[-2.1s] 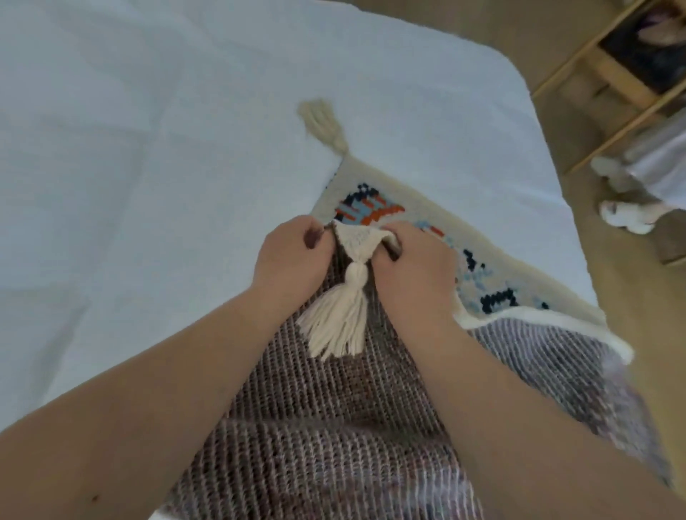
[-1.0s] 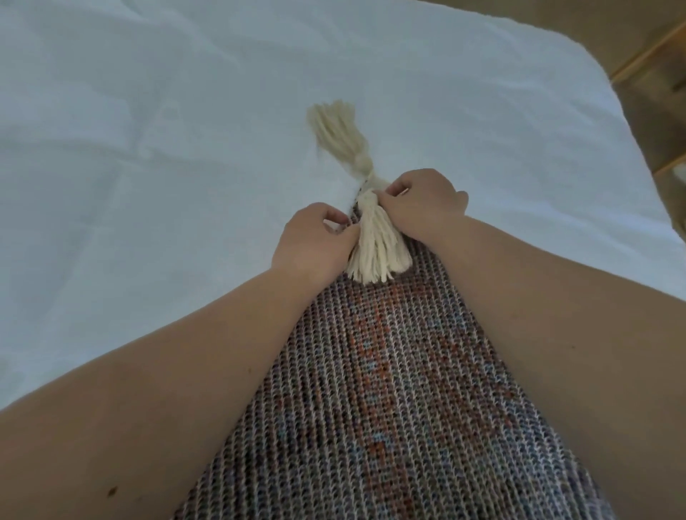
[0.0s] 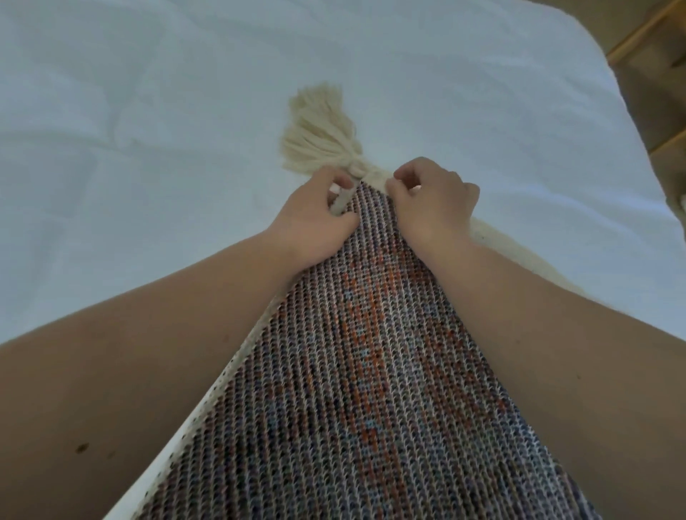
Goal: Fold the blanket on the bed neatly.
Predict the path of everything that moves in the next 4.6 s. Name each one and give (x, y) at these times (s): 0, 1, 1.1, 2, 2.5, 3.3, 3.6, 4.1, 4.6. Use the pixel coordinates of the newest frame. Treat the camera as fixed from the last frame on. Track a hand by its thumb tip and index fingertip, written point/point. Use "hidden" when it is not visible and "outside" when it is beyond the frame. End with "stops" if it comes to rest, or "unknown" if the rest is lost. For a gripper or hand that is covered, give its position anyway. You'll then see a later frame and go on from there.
woven patterned blanket with tassels: (386, 413) (374, 457) (450, 444) outside outside outside outside outside outside
left hand: (357, 214)/(357, 183) (336, 223)/(325, 229) (317, 283)/(301, 277) outside outside (139, 401)/(120, 352) (203, 329)/(183, 320) (122, 278)/(87, 249) (97, 243)/(68, 183)
right hand: (398, 172)/(395, 172) (340, 257)/(356, 236) (312, 344)/(334, 312) outside/(146, 504) outside outside/(244, 463) (245, 474)/(293, 392) (277, 320)/(306, 334) (258, 309)/(269, 303)

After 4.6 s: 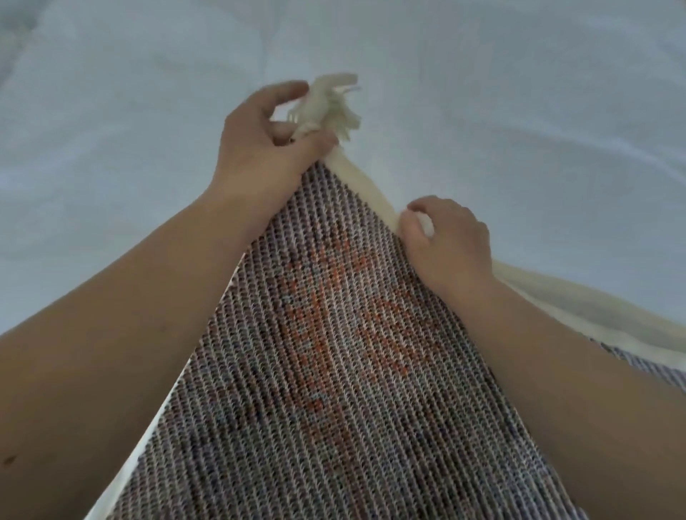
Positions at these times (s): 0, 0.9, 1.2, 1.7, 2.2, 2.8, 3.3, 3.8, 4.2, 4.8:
woven patterned blanket with tassels: (397, 386) (374, 399) (447, 428) (418, 482) (406, 498) (439, 501) (575, 473) (633, 466) (621, 473) (616, 492)
left hand: (333, 136)/(306, 94) (291, 191)/(250, 174) (293, 297)/(287, 297) (209, 443)/(219, 425) outside (460, 441)/(447, 351) (669, 354)/(627, 319) outside/(652, 308) outside/(664, 300) outside
right hand: (408, 208)/(405, 211) (316, 226)/(337, 185) (298, 339)/(333, 284) (212, 463)/(256, 383) outside/(195, 468) (488, 436)/(521, 380) outside outside outside outside

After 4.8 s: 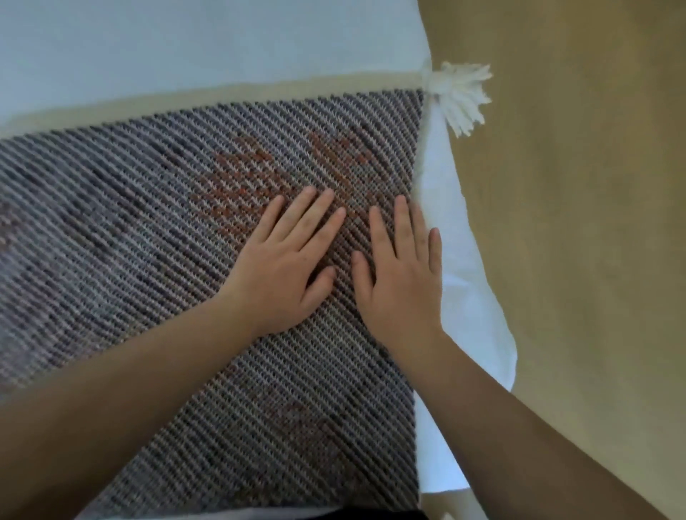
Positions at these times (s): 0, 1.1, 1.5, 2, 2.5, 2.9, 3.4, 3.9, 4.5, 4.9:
woven patterned blanket with tassels: (171, 284) (160, 346) (168, 359) (142, 352) (167, 353) (146, 349) outside outside outside outside
left hand: (332, 265)/(336, 209) (352, 490)/(363, 410) (408, 486)/(413, 405) (446, 472)/(427, 450) (388, 404)/(369, 351) (357, 358)/(352, 375) (99, 381)/(121, 411) outside outside outside
right hand: (362, 248)/(380, 207) (415, 421)/(434, 392) (398, 337)/(414, 322) (379, 216)/(402, 245) (355, 222)/(384, 240) (330, 220)/(380, 232) (56, 250)/(96, 263) outside outside outside

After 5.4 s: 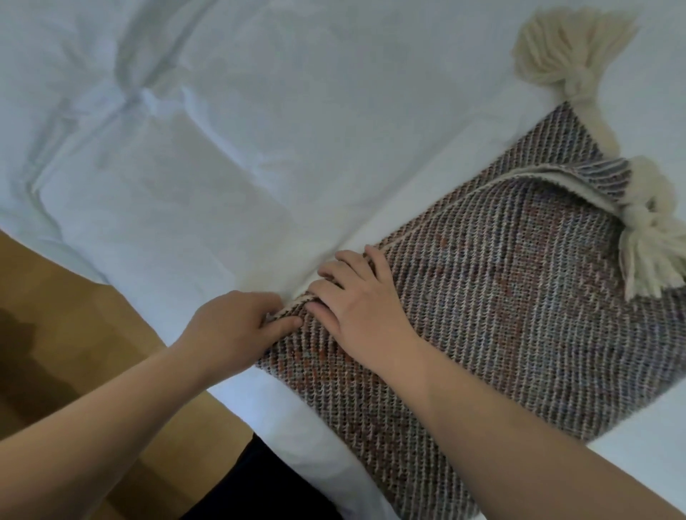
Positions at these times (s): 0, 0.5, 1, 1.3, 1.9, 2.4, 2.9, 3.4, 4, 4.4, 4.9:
woven patterned blanket with tassels: (472, 322) (525, 296) (533, 280) (528, 272) (512, 278) (512, 288) (499, 293) (510, 305) (490, 299) (497, 307) (486, 317)
left hand: (303, 313)/(275, 327) (427, 250)/(428, 230) (589, 175)/(610, 147) (581, 128)/(587, 133) (588, 91)/(575, 104) (576, 206)/(583, 163) (611, 203)/(628, 168) (606, 237)/(639, 193) (600, 191)/(606, 143) (608, 203)/(585, 155) (591, 201)/(584, 171)
right hand: (311, 299)/(320, 289) (419, 239)/(425, 220) (579, 192)/(587, 170) (573, 154)/(586, 116) (555, 154)/(592, 117) (564, 201)/(595, 164) (610, 227)/(644, 200) (616, 256)/(652, 229) (636, 278)/(676, 254) (618, 255)/(665, 224) (620, 255)/(675, 233)

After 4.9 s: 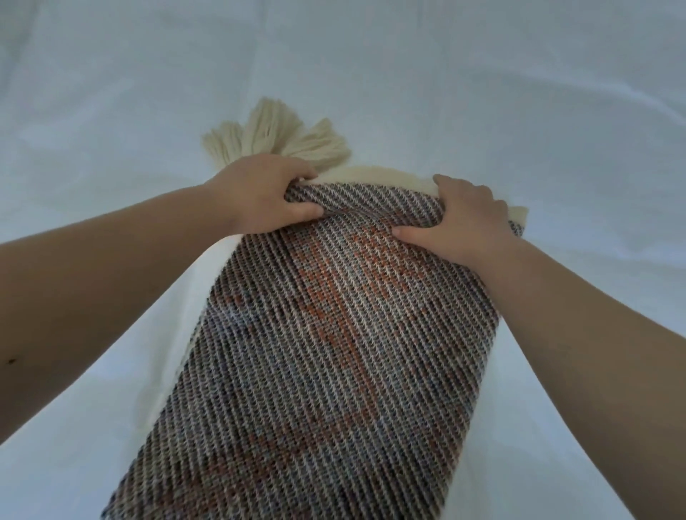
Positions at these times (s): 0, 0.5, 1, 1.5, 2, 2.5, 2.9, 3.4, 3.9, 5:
woven patterned blanket with tassels: (327, 348) (315, 375) (296, 424) (303, 508) (264, 445) (290, 374) (281, 428) (291, 445) (293, 464) (296, 443)
left hand: (325, 209)/(318, 184) (311, 226)/(278, 208) (251, 250)/(231, 221) (76, 226)/(110, 217) (90, 104)/outside (190, 104)/(146, 104) (128, 300)/(138, 294) (73, 515)/(80, 498) (290, 431)/(303, 337) (268, 398)/(271, 329)
right hand: (391, 228)/(431, 180) (395, 248)/(442, 247) (386, 298)/(428, 294) (472, 413)/(538, 421) (444, 259)/(542, 297) (426, 202)/(475, 218) (372, 366)/(387, 359) outside (291, 431)/(339, 363) (354, 409)/(410, 358)

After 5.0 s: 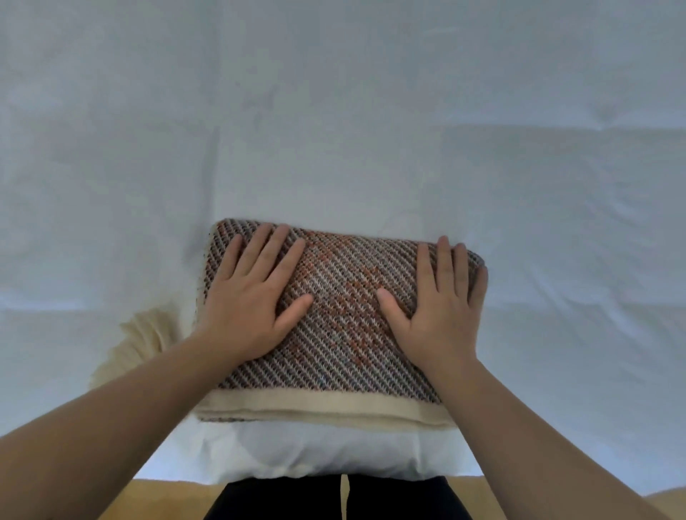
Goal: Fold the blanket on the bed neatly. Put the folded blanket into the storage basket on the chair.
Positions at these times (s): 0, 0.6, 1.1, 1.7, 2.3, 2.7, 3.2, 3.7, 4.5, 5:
woven patterned blanket with tassels: (341, 322) (340, 322) (343, 326) (339, 333) (384, 472) hidden hidden hidden hidden hidden
left hand: (311, 288)/(299, 236) (334, 302)/(336, 253) (282, 324)/(276, 274) (256, 316)/(253, 305) outside/(207, 344) unknown
right hand: (385, 284)/(424, 240) (353, 302)/(370, 256) (394, 324)/(424, 279) (414, 328)/(434, 321) (639, 459)/(669, 422) unknown

